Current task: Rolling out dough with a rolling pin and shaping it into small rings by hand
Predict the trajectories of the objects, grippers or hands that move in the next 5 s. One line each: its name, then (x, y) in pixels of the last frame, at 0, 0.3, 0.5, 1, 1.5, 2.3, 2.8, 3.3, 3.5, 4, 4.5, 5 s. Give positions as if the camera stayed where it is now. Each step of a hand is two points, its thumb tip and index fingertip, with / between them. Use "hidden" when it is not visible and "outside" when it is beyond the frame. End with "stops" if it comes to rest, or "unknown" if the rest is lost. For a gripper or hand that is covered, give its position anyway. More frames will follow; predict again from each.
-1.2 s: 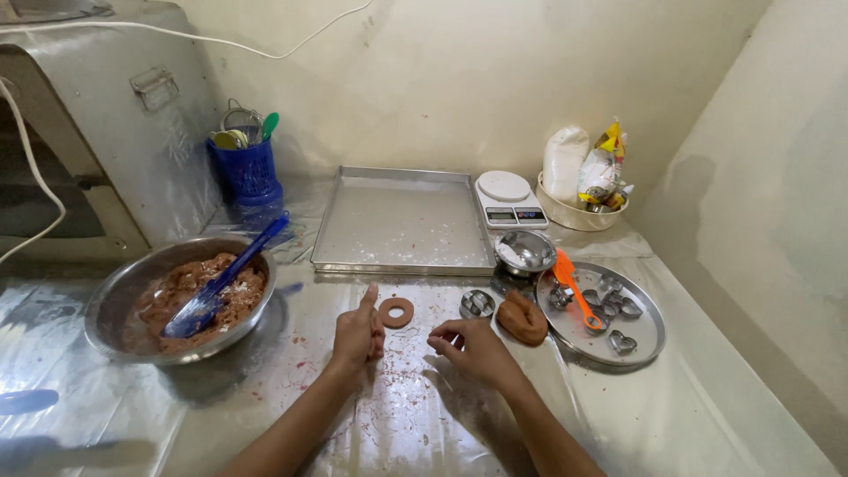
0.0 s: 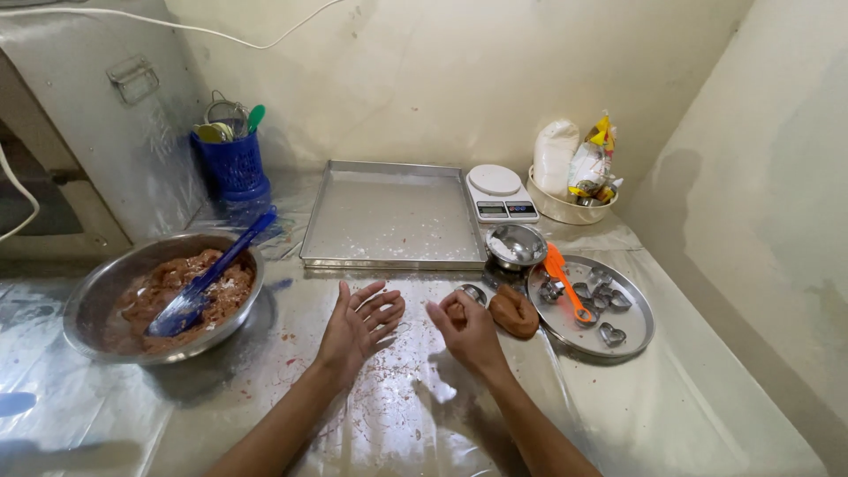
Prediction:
left hand: (341, 280)/(383, 283) (344, 282)/(387, 288) (344, 282)/(384, 287) (342, 281)/(381, 286) (349, 284)/(381, 287) (350, 284)/(381, 288) (352, 287)/(376, 285) (367, 290)/(377, 286) (385, 307)/(384, 294) (395, 319)/(397, 300) (398, 325)/(399, 307) (389, 321)/(393, 308)
right hand: (427, 311)/(435, 317) (430, 298)/(452, 344) (426, 323)/(432, 312) (425, 313)/(422, 305) (430, 311)/(433, 317) (425, 311)/(428, 305) (424, 307)/(431, 322) (432, 300)/(439, 319) (447, 294)/(448, 342) (423, 320)/(426, 321) (432, 335)/(438, 293) (440, 304)/(461, 337)

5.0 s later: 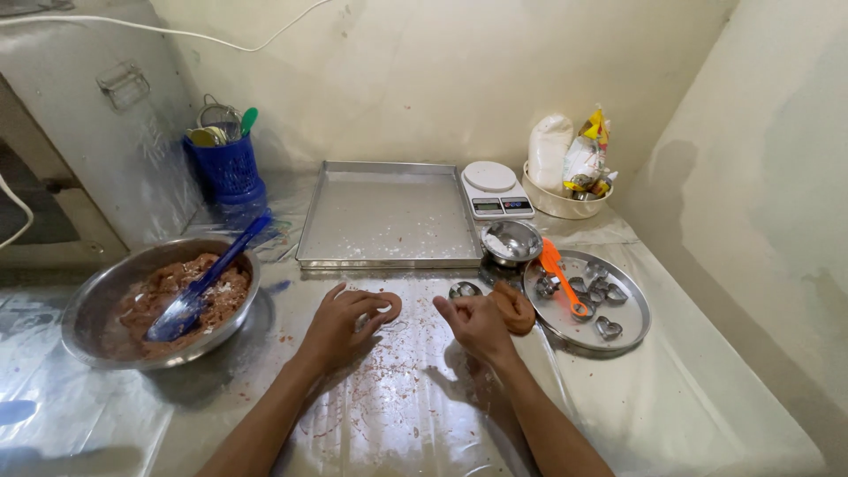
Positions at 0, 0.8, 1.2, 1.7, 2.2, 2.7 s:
small lump of brown dough: (454, 316) (458, 318) (449, 320) (437, 322) (422, 326) (413, 322)
left hand: (386, 318)/(390, 306) (382, 315)/(385, 308) (383, 315)/(385, 309) (399, 319)/(404, 309) (417, 332)/(417, 321) (421, 329)/(430, 323)
right hand: (436, 301)/(458, 334) (427, 309)/(458, 334) (426, 299)/(442, 344) (428, 343)/(424, 303) (422, 344)/(423, 302) (420, 338)/(423, 334)

